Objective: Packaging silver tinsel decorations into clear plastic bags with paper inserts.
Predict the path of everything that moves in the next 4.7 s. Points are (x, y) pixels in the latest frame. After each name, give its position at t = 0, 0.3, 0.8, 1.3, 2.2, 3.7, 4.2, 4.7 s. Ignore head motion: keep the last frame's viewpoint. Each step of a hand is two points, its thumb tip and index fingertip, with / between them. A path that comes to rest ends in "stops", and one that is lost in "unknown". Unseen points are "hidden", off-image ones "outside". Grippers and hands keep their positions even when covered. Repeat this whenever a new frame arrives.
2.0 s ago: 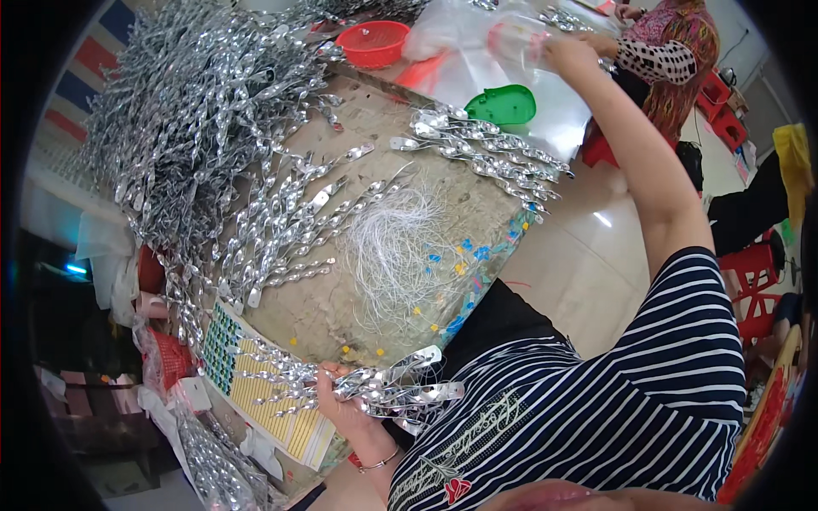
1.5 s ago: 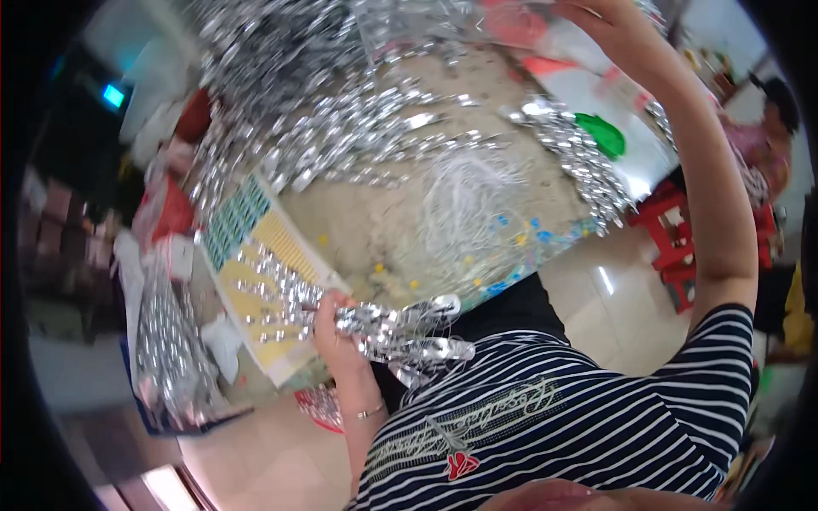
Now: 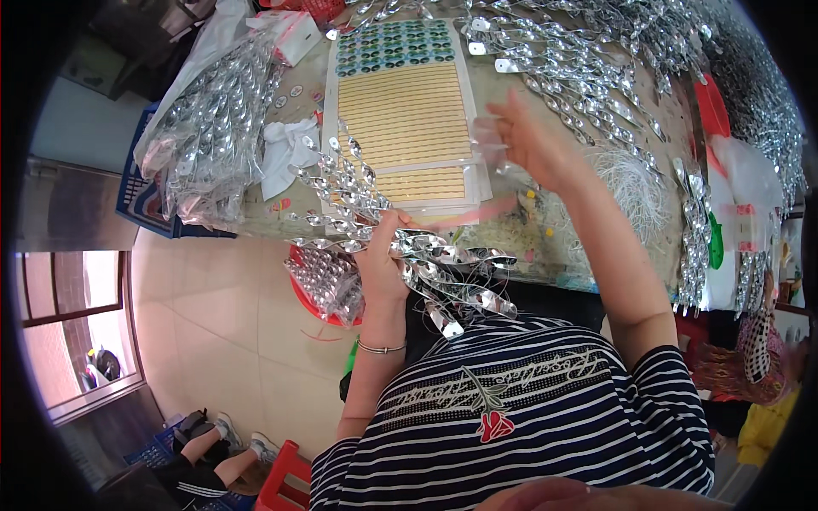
bunch of silver spiral decorations: (396, 239) (398, 241) (400, 240) (400, 242) (399, 244) (404, 231) (443, 205) (503, 208)
clear plastic bag with red strip: (454, 160) (407, 145) (418, 157) (442, 154) (438, 145) (427, 145) (434, 140) (442, 145)
left hand: (390, 217)/(396, 219) (386, 218)/(396, 219) (384, 216)/(398, 220) (393, 218)/(403, 224) (389, 218)/(399, 220) (405, 219)/(418, 219) (455, 194)/(455, 186) (529, 207)/(505, 167)
right hand: (511, 89)/(484, 109) (457, 142)/(457, 139) (486, 165)/(485, 163) (514, 160)/(517, 145) (457, 178)/(453, 164) (438, 182)/(432, 174) (451, 180)/(446, 157) (469, 225)/(480, 156)

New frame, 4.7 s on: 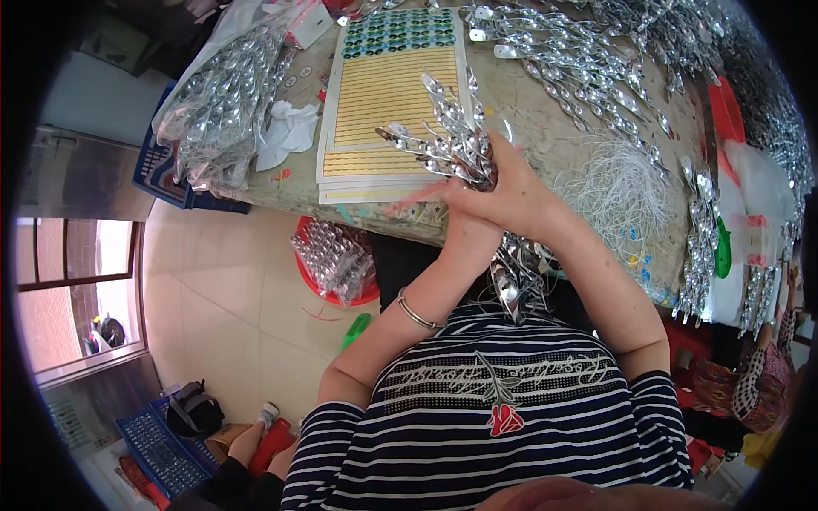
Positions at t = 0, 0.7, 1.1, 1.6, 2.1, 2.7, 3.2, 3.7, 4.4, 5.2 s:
bunch of silver spiral decorations: (486, 185) (511, 197) (514, 192) (581, 178) (574, 240) (582, 249) (579, 254) (576, 260) (544, 211) (568, 214)
clear plastic bag with red strip: (428, 121) (414, 119) (413, 119) (427, 114) (426, 114) (431, 110) (430, 111) (430, 109) (425, 100) (420, 82)
left hand: (513, 186)/(491, 146) (518, 222)/(511, 190) (516, 224)/(498, 174) (436, 171)/(426, 133) (434, 163)/(427, 142) (435, 168)/(427, 145) (443, 171)/(433, 146) (435, 163)/(434, 148) (446, 145)/(444, 137) (475, 139)/(484, 126)
right hand: (448, 198)/(467, 134) (482, 185)/(491, 161) (487, 187)/(496, 156) (553, 170)/(560, 124) (557, 255)/(550, 210) (563, 270)/(553, 224) (559, 276)/(552, 232) (560, 281)/(551, 233) (528, 234)/(514, 187) (545, 217)/(539, 174)

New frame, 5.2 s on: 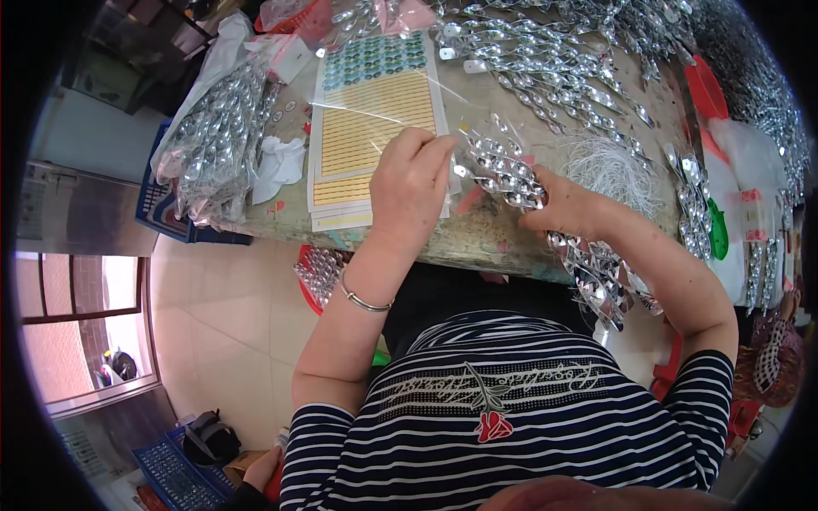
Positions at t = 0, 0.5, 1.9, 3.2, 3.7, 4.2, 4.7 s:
bunch of silver spiral decorations: (550, 217) (524, 210) (485, 212) (461, 162) (427, 145) (416, 146) (423, 153)
clear plastic bag with red strip: (390, 109) (386, 101) (396, 87) (446, 104) (411, 126) (404, 137) (418, 151)
left hand: (447, 156)/(454, 143) (458, 158)/(461, 144) (460, 156)/(465, 145) (438, 211)/(440, 194) (426, 221)/(437, 212) (430, 220)/(416, 198) (424, 226)/(413, 198)
right hand: (526, 223)/(518, 182) (491, 212)/(491, 187) (456, 207)/(466, 179) (427, 140)/(436, 125) (383, 133)/(407, 98) (394, 134)/(397, 86) (509, 160)/(519, 121)

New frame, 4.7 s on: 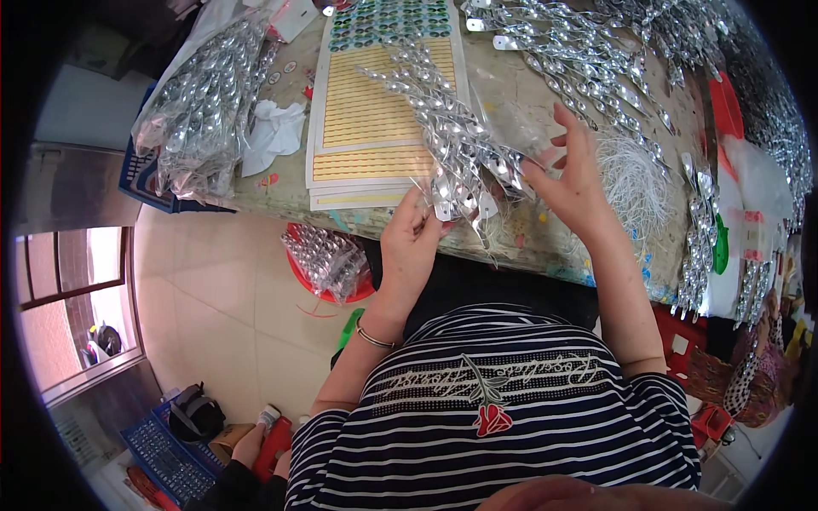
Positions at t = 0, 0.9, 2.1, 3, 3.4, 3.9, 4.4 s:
bunch of silver spiral decorations: (442, 130) (442, 124) (401, 34) (425, 86) (427, 82) (420, 78) (407, 79)
clear plastic bag with red strip: (437, 128) (433, 113) (403, 23) (432, 101) (430, 98) (429, 92) (423, 94)
left hand: (437, 212)/(426, 179) (423, 205)/(431, 202) (324, 72)/(347, 98) (422, 196)/(429, 212) (438, 190)/(451, 197) (452, 196)/(459, 203) (448, 199)/(455, 207)
right hand: (539, 152)/(555, 111) (520, 137)/(520, 145) outside (538, 178)/(538, 161) (487, 140)/(493, 104) (472, 105)/(473, 96) (446, 153)/(438, 136)

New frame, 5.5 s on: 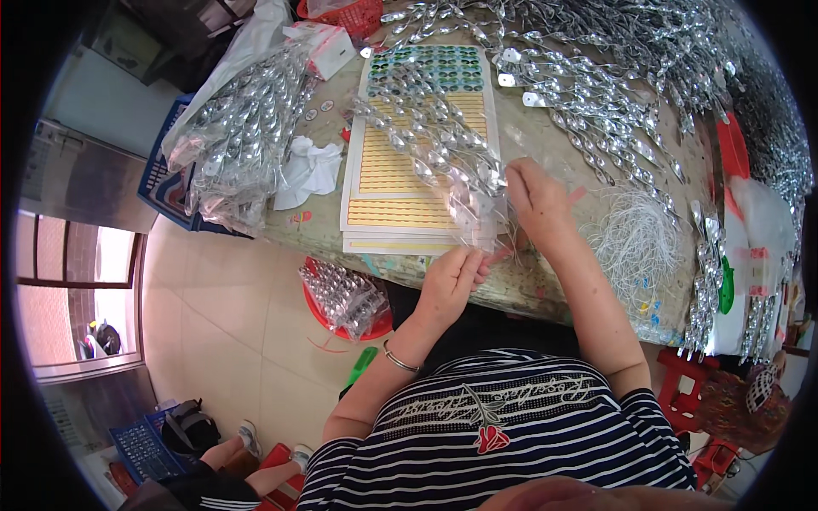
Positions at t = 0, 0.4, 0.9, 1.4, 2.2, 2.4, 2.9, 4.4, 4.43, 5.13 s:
bunch of silver spiral decorations: (437, 134) (442, 138) (444, 136) (440, 137) (439, 147) (436, 145) (437, 147) (413, 145) (414, 145) (418, 154)
clear plastic bag with red strip: (447, 147) (452, 149) (453, 149) (449, 153) (449, 158) (449, 158) (449, 159) (424, 169) (425, 169) (425, 178)
left hand: (478, 255)/(483, 260) (476, 254)/(485, 259) (479, 255)/(486, 258) (476, 256)/(484, 261) (473, 255)/(483, 261) (477, 259)/(486, 268) (466, 258)/(475, 272) (396, 260)/(410, 277) (395, 259)/(409, 276) (377, 273)/(379, 266)
right hand: (509, 178)/(511, 172) (539, 180)/(537, 158) (501, 194)/(505, 179) (473, 207)/(473, 191) (529, 261)/(524, 253) (485, 246)/(475, 235) (474, 245)/(472, 227) (522, 237)/(513, 205) (530, 225)/(524, 192) (519, 232)/(520, 213)

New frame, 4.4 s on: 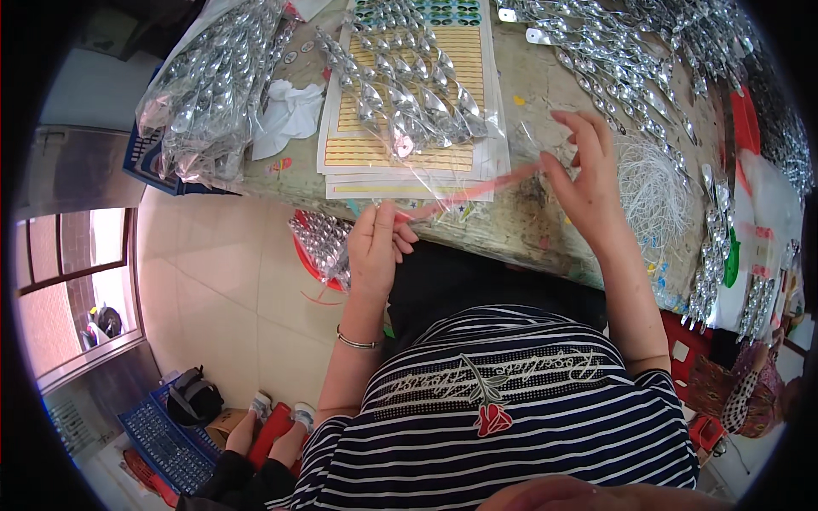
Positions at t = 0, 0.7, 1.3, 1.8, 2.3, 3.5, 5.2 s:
clear plastic bag with red strip: (417, 105) (417, 114) (415, 93) (414, 80) (410, 85) stops
left hand: (384, 204)/(401, 223) (365, 220)/(367, 213) (444, 208)/(443, 192) (426, 198)/(406, 160) (416, 189)/(385, 152) (397, 178)/(388, 142) (407, 182)/(388, 142)
right hand: (537, 168)/(530, 131) (523, 176)/(524, 154) (462, 209)/(452, 175) (448, 199)/(439, 147) (429, 166)/(414, 124) (392, 150)/(392, 131) (437, 156)/(427, 128)

